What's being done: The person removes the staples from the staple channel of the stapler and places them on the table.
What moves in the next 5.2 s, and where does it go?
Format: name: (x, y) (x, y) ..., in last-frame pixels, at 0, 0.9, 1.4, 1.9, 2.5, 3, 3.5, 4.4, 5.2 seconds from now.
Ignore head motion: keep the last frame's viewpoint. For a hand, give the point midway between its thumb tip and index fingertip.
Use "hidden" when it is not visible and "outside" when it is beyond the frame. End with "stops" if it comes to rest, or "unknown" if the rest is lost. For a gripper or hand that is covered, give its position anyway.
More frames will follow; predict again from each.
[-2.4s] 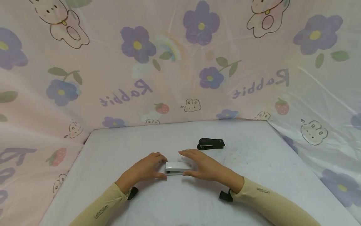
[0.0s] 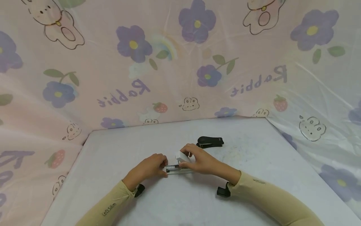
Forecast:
white stapler: (180, 166) (187, 166) stops
right hand: (181, 162) (198, 160) (203, 162) (208, 166) (196, 165) (181, 169) (179, 172) (177, 172) (176, 169)

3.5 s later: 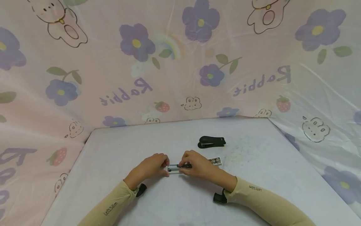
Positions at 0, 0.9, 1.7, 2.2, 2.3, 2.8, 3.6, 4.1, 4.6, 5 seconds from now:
silver staple strip: (173, 166) (173, 166) (173, 166) (173, 166) (173, 166) (174, 165) (177, 172) (179, 179) (180, 181) (181, 181)
right hand: (181, 172) (179, 172) (178, 169) (177, 167) (176, 167) (177, 166) (182, 174) (182, 180) (184, 182) (186, 183)

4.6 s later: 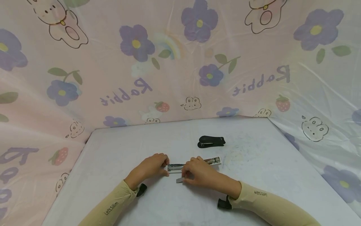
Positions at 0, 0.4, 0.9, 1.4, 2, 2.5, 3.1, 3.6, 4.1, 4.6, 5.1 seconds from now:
left hand: (169, 172) (169, 172) (169, 173) (177, 155) (193, 144) (199, 146) (202, 146) stops
right hand: (184, 182) (186, 183) (186, 181) (201, 149) (207, 139) (207, 141) (206, 142) (206, 142) (207, 139) (210, 137) (216, 133)

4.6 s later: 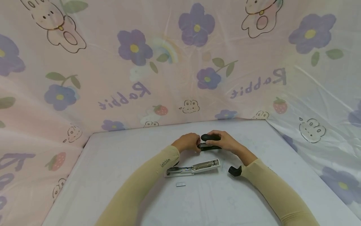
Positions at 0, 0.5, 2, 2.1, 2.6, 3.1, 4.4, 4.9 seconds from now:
black stapler: (210, 142) (213, 141) (220, 143) stops
right hand: (208, 139) (214, 136) (232, 134) (232, 134) (236, 137) (236, 135) (212, 146) (211, 148)

